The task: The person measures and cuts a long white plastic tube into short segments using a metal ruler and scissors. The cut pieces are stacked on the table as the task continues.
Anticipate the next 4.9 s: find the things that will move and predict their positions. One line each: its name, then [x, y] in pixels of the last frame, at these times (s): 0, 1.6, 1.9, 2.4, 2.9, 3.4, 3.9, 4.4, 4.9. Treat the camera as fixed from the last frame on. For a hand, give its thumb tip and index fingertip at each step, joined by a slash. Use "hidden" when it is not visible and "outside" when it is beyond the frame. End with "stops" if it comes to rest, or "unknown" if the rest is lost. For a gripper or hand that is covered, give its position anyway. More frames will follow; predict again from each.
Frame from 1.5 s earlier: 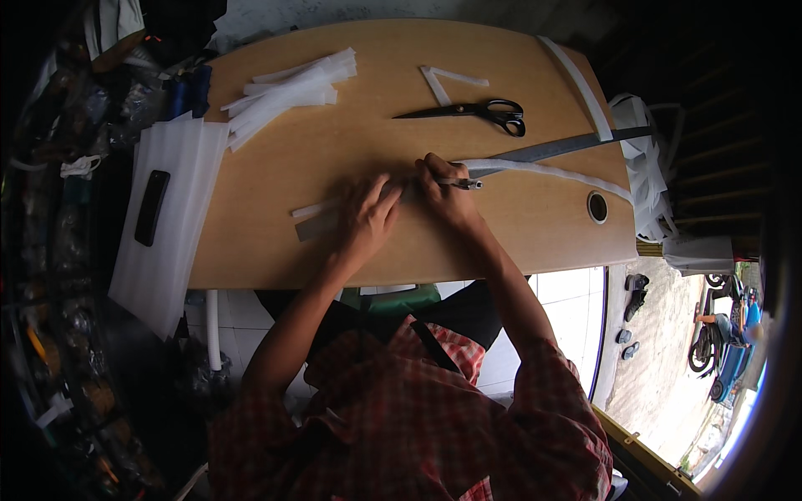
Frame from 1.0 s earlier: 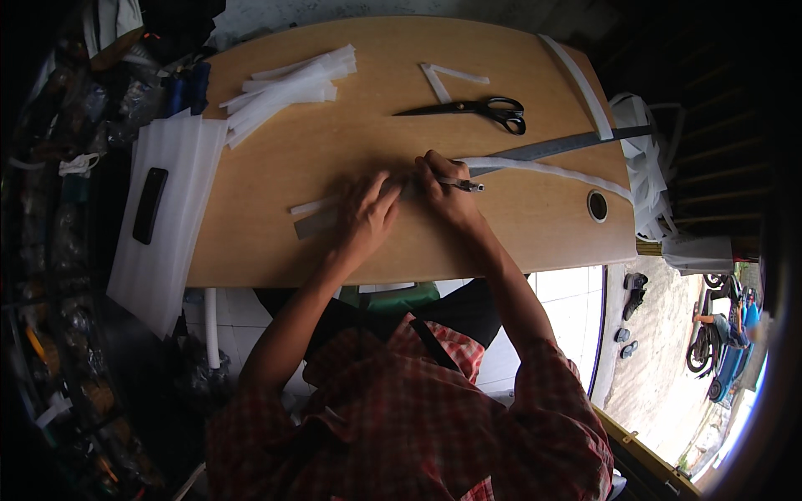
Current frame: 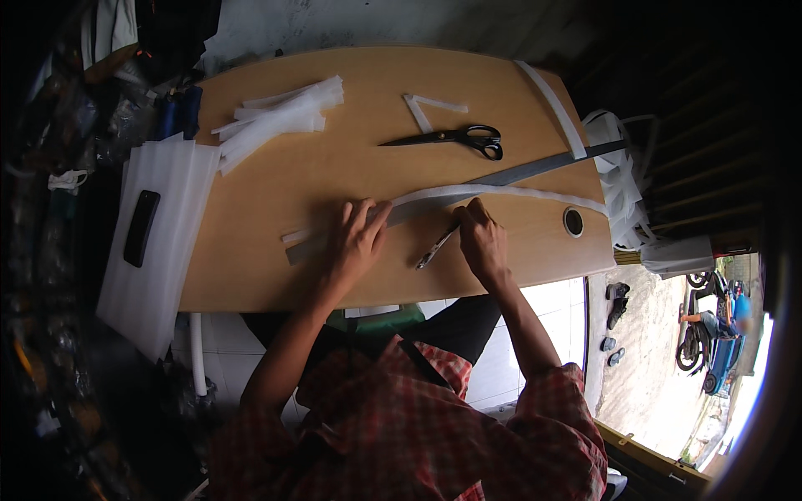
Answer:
black scissors: [454, 135] [447, 275] [437, 276] [427, 275] [435, 275] [500, 195] [454, 135] stops
long white plastic strip: [470, 189] [479, 186] [481, 187] [482, 194] [516, 201] [508, 198] [496, 196] [479, 185] [447, 187]
short white plastic piece: hidden hidden hidden hidden [288, 126] [283, 144] stops
left hand: [380, 226]/[389, 205] [385, 183]/[386, 188] [390, 187]/[391, 192] [383, 197]/[383, 201] [299, 104]/[299, 97] [419, 203]/[418, 196] [370, 218]/[369, 208] [351, 215]/[349, 205] [305, 231]/[311, 222]
right hand: [463, 222]/[457, 216] [468, 325]/[447, 310] [450, 316]/[434, 305] [427, 307]/[430, 316] [451, 321]/[438, 320] [503, 230]/[520, 213] [486, 156]/[476, 138] [492, 187]/[492, 171] [473, 182]/[458, 174]

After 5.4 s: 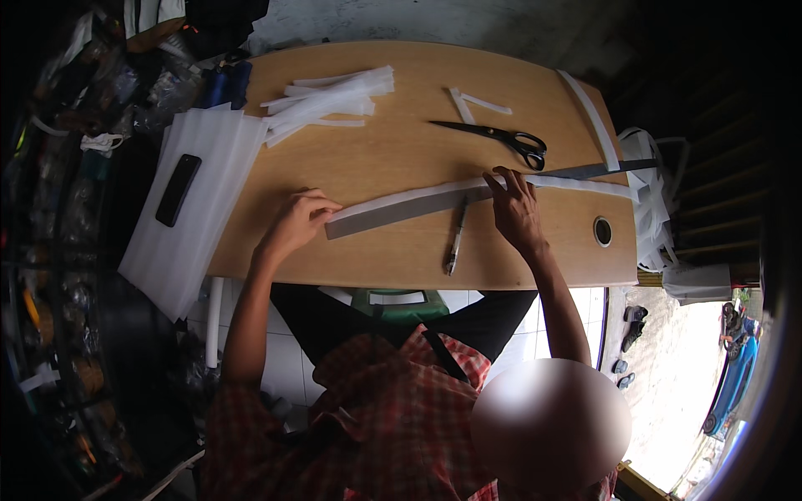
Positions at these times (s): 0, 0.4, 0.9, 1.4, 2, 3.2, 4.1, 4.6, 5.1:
black scissors: [499, 134] [499, 134] [499, 134] [499, 134] [499, 134] [499, 134] [513, 184] [485, 244] [465, 255]
pen: [456, 237] [456, 237] [457, 242] [489, 197] [481, 192] [472, 239] [472, 226] stops
long white plastic strip: [482, 183] [493, 183] [504, 180] [501, 180] [499, 178] [500, 179] [493, 181] [506, 168] [511, 177]
left hand: [331, 213]/[337, 208] [382, 205]/[396, 190] [427, 210]/[432, 195] [426, 212]/[428, 199] [425, 214]/[427, 200] [426, 212]/[432, 199] [423, 197]/[426, 185] [433, 172]/[432, 167] [429, 183]/[427, 183]
right hand: [498, 198]/[487, 175] [491, 206]/[472, 184] [484, 227]/[469, 211] [451, 179]/[455, 185] [445, 182]/[451, 188] [495, 221]/[486, 209] [527, 210]/[538, 209] [503, 291]/[489, 287] [474, 300]/[470, 294]

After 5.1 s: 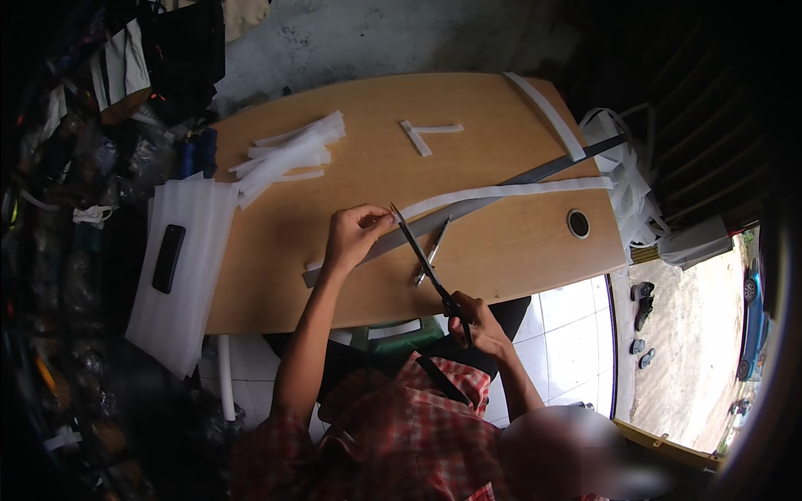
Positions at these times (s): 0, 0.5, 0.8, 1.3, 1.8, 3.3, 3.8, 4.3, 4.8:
black scissors: [435, 281] [428, 282] [428, 277] [455, 227] [446, 162] stops
pen: [434, 253] [434, 253] [434, 253] [434, 253] [434, 253] [434, 253] [434, 253] [434, 253] [458, 247]
long white plastic strip: [470, 194] [475, 196] [502, 190] [502, 190] [496, 196] [428, 208] [422, 212] [425, 209] [429, 209]
short white plastic piece: hidden hidden [321, 221] [280, 198] stops
left hand: [391, 218]/[389, 218] [386, 224]/[385, 223] [354, 193]/[354, 190] [373, 191]/[375, 184] [389, 226]/[390, 218] [309, 268]/[312, 258] [298, 269]/[305, 262] [387, 241]/[392, 230] [390, 241]/[393, 228]
right hand: [450, 321]/[452, 316] [436, 323]/[446, 318] [440, 327]/[450, 318] [464, 268]/[476, 249] [472, 180]/[467, 160] [463, 203]/[453, 193] [460, 209]/[456, 197] [453, 224]/[434, 214] [433, 242]/[438, 234]

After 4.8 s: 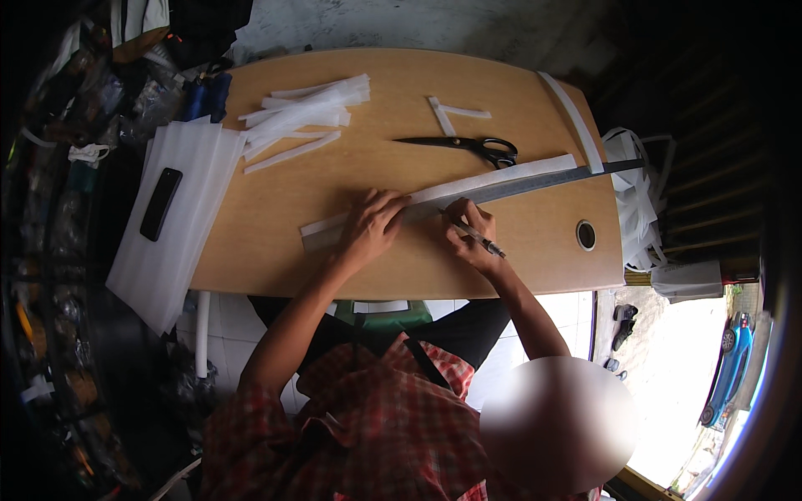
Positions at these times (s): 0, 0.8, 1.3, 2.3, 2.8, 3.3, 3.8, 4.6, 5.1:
black scissors: [467, 143] [467, 143] [467, 143] [467, 143] [474, 131] [535, 95] [486, 234] [429, 277] [429, 270]
pen: [474, 234] [456, 207] [455, 210] [453, 245] stops
long white plastic strip: [445, 189] [462, 184] [465, 182] [454, 186] [449, 192] [454, 188] [446, 187] [471, 200] [496, 195]
left hand: [398, 215]/[405, 202] [397, 218]/[404, 206] [397, 219]/[403, 206] [401, 209]/[402, 193] [400, 207]/[398, 196] [396, 195]/[392, 190] [390, 194]/[390, 204] [398, 208]/[399, 219] [361, 147]/[351, 151]
right hand: [443, 224]/[449, 217] [423, 190]/[428, 199] [422, 190]/[427, 198] [496, 155]/[488, 144] [501, 157]/[503, 137] [522, 138]/[547, 123] [525, 307]/[477, 278] [435, 322]/[433, 307] [429, 324]/[435, 311]

